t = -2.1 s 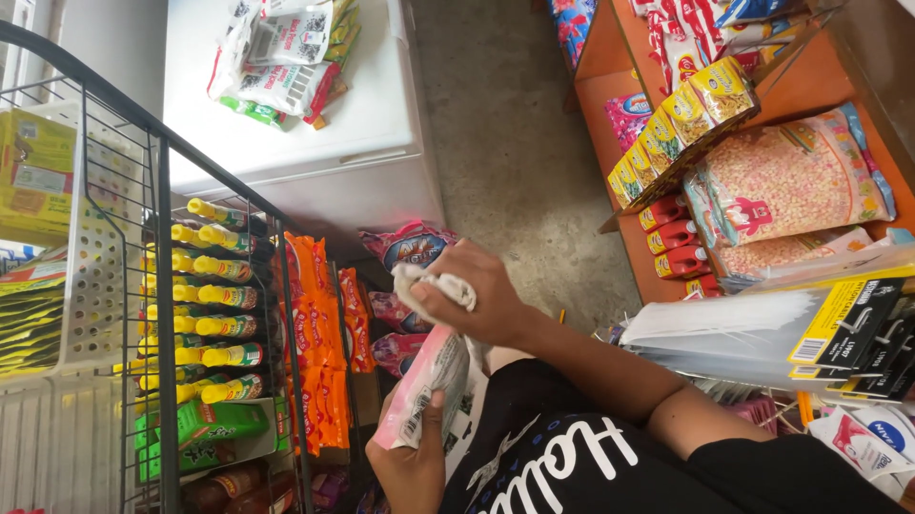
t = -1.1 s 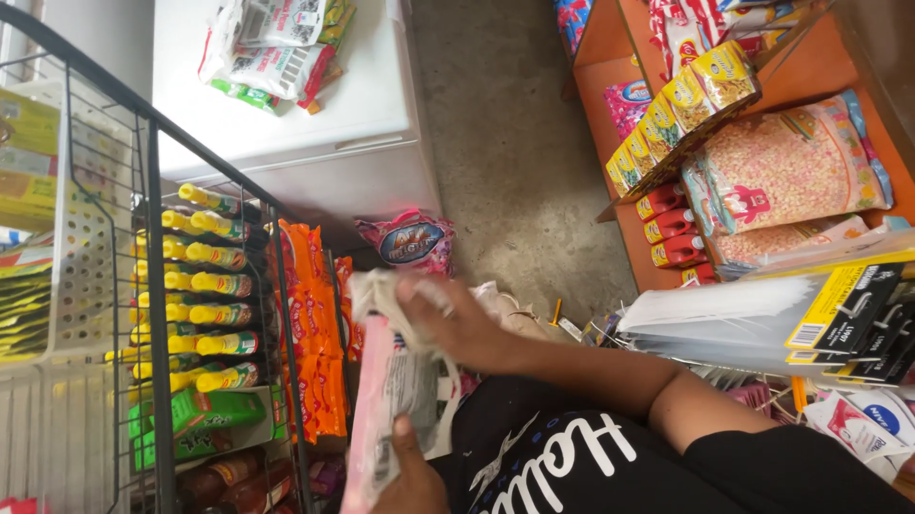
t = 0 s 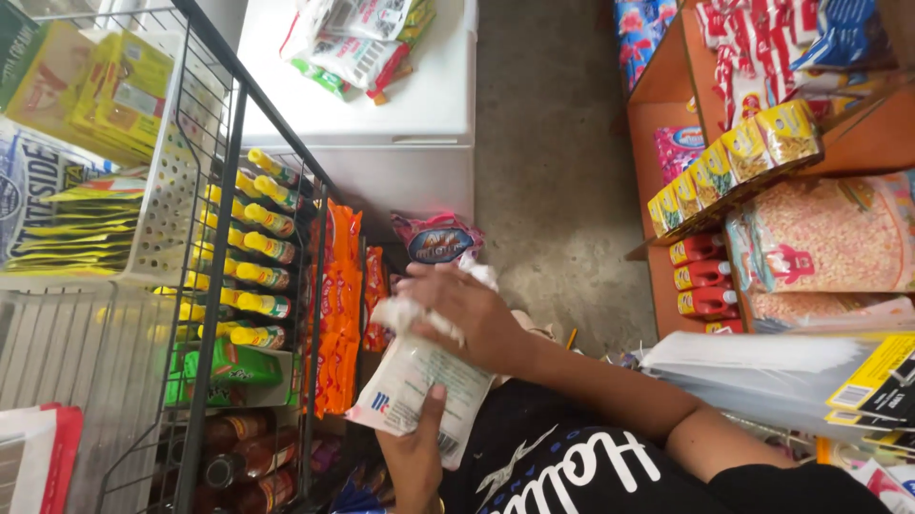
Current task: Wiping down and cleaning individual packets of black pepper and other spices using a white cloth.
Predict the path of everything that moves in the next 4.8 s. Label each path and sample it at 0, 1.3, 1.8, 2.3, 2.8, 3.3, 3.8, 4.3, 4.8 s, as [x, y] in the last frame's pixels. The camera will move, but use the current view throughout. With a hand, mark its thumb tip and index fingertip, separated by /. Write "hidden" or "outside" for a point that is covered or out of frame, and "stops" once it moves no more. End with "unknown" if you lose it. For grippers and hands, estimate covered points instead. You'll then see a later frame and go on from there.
white cloth: [422, 311] [348, 364] [341, 307] [334, 343] [397, 300] [377, 287] [312, 397] [355, 395] [423, 331]
large black pepper packet: [422, 393] hidden hidden [391, 397] [370, 398] [382, 368] [339, 417] [325, 392] outside
right hand: [414, 332]/[406, 294] [382, 388]/[346, 346] [368, 361]/[340, 301] [358, 372]/[321, 326] [349, 275]/[349, 267] [355, 306]/[355, 286] [315, 421]/[287, 388] [305, 377]/[296, 385] [395, 267]/[391, 293]

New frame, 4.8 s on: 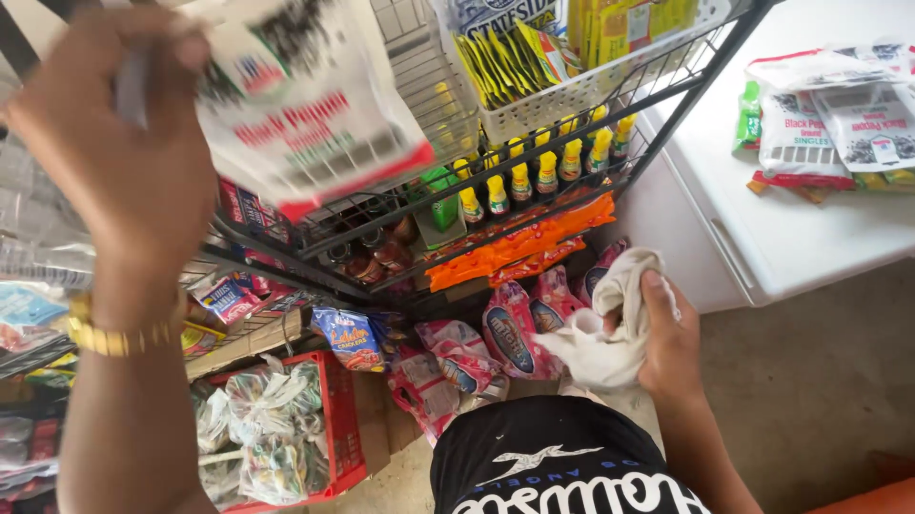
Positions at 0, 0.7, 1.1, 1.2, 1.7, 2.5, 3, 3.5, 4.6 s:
white cloth: [608, 328] [635, 351] [661, 324] [651, 323] [744, 265] [751, 167] [754, 157] [830, 174] [741, 295]
large black pepper packet: [300, 107] [303, 89] [348, 86] stops
small black pepper packet: [803, 67] [803, 67] hidden hidden hidden [822, 66] [840, 53] [844, 72] [815, 211]
left hand: [183, 72]/[196, 53] [227, 57]/[243, 62] [247, 57]/[251, 22] [299, 81]/[310, 54] [530, 264]/[535, 247] [502, 310]/[504, 297] [493, 324]/[494, 308] [552, 281]/[555, 266] [526, 311]/[525, 302]
right hand: [655, 275]/[622, 283] [672, 295]/[642, 304] [719, 269]/[674, 271] [697, 287]/[658, 285] [757, 220]/[781, 220] [811, 105]/[817, 112] [803, 78]/[810, 91] [857, 133]/[870, 145] [800, 268]/[790, 284]

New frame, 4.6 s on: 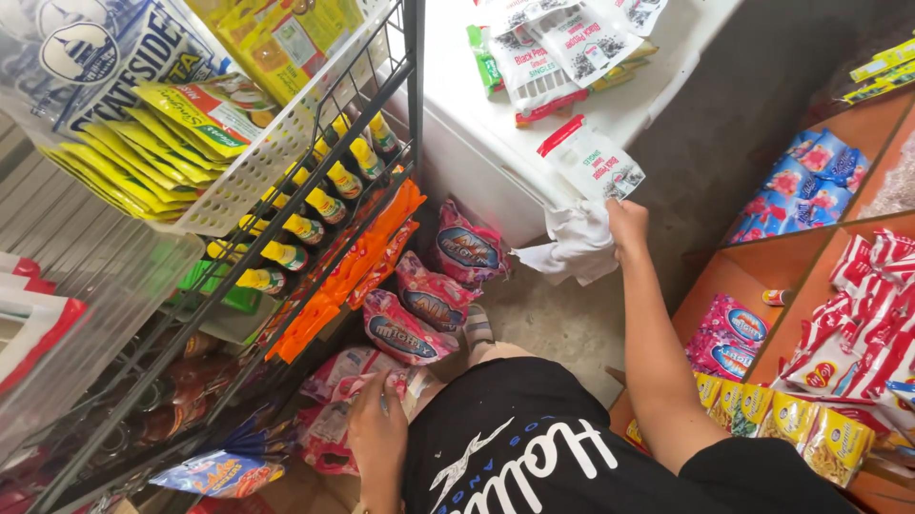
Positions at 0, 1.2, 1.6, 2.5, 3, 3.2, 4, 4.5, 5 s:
white cloth: [575, 243] [671, 247] [529, 121] [580, 243] [400, 334] [403, 319] [422, 311] [375, 325] [321, 358]
small black pepper packet: [592, 160] [593, 182] stops
large black pepper packet: hidden [554, 10] [546, 9] [442, 276] [437, 302] [442, 318] [406, 404] [407, 420] [360, 431]
left hand: [389, 382]/[384, 369] [396, 375]/[391, 358] [382, 395]/[377, 381] [440, 320]/[429, 282] [444, 374]/[421, 327] [449, 376]/[429, 333] [449, 420]/[401, 356] [423, 399]/[401, 361] [378, 417]/[361, 395]
right hand: [607, 201]/[606, 217] [668, 170]/[676, 188] [531, 30]/[535, 38] [600, 176]/[583, 195] [417, 362]/[391, 346] [400, 373]/[371, 358] [406, 275]/[397, 255] [354, 306]/[356, 281] [322, 393]/[304, 378]

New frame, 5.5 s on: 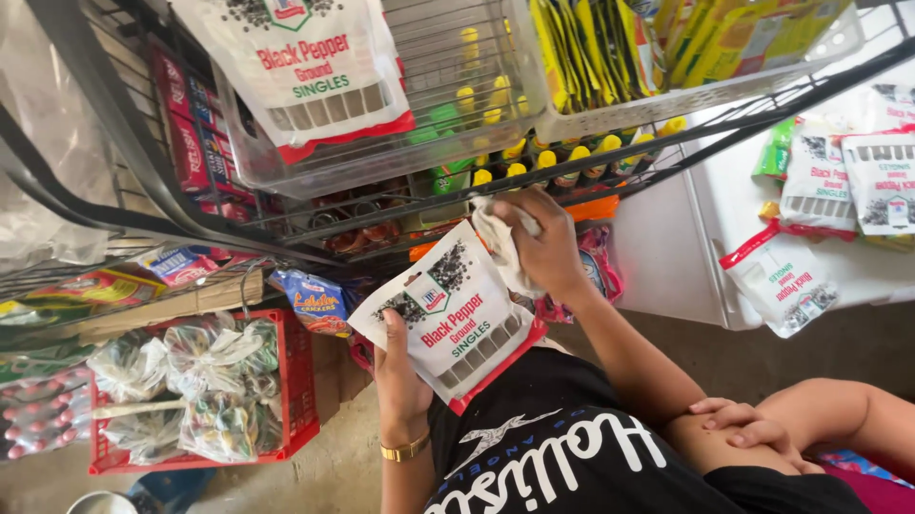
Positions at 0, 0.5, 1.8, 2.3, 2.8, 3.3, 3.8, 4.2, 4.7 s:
white cloth: [503, 236] [506, 291] [471, 208] [488, 198] [493, 209] [487, 200] [480, 212] [534, 254] [516, 262]
large black pepper packet: [450, 317] [424, 325] [428, 288] [430, 259] [433, 262] [423, 256] [419, 260] [432, 267] [497, 318]
left hand: [389, 311]/[408, 286] [419, 338]/[410, 309] [395, 294]/[390, 279] [383, 286]/[384, 254] [376, 293]/[384, 274] [375, 289]/[372, 258] [374, 275]/[364, 240] [441, 291]/[417, 267] [505, 340]/[477, 321]
right hand: [498, 215]/[499, 201] [455, 322]/[456, 296] [453, 239]/[458, 204] [468, 204]/[481, 173] [485, 204]/[496, 189] [476, 185]/[493, 167] [461, 191]/[478, 171] [551, 241]/[532, 200] [508, 271]/[486, 252]

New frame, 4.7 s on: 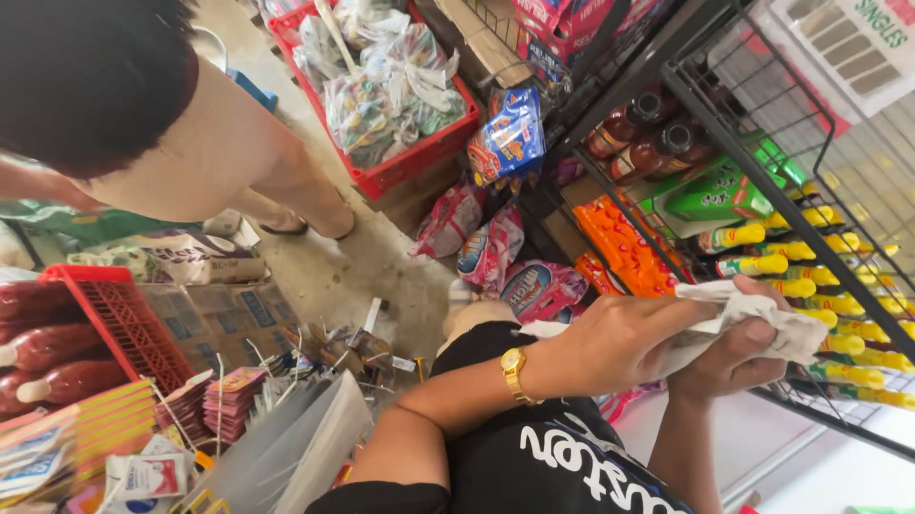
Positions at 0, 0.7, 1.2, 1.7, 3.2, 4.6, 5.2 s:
white cloth: [765, 326] [659, 287] [754, 304] [794, 328] [720, 387] [764, 398] [770, 419]
large black pepper packet: [693, 326] [619, 293] [645, 305] [668, 349] [710, 294] [682, 346] [672, 362]
left hand: [678, 341]/[710, 311] [609, 254]/[626, 253] [622, 261]/[622, 269] [659, 359]/[687, 329] [687, 283]/[688, 245] [651, 377]/[698, 341] [653, 396]/[667, 380]
right hand: [765, 322]/[745, 290] [686, 272]/[694, 244] [776, 291]/[759, 283] [800, 311]/[815, 313] [705, 367]/[740, 360] [804, 374]/[810, 356] [784, 381]/[805, 383]

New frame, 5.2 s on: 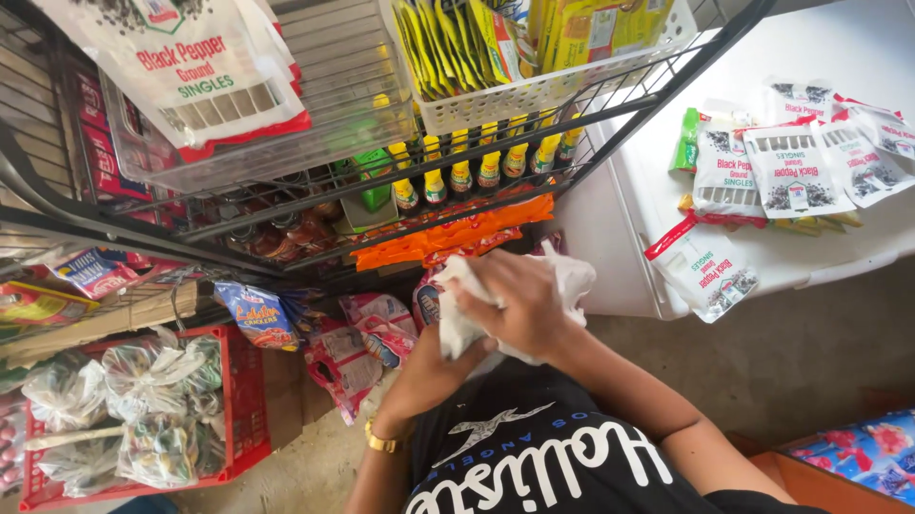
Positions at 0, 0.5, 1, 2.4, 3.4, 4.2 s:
white cloth: [500, 297] [504, 265] [482, 258] [471, 279] [458, 330] [497, 269]
large black pepper packet: [465, 317] [457, 289] [455, 283] [457, 271] [433, 246] [421, 250]
left hand: [485, 350]/[483, 322] [467, 301]/[473, 291] [442, 303]/[449, 277] [415, 290]/[449, 278] [380, 268]/[404, 255] [385, 264]/[398, 240]
right hand: [470, 276]/[479, 257] [489, 278]/[484, 241] [472, 293]/[467, 251] [463, 297]/[465, 258] [437, 349]/[445, 312] [499, 223]/[495, 212]

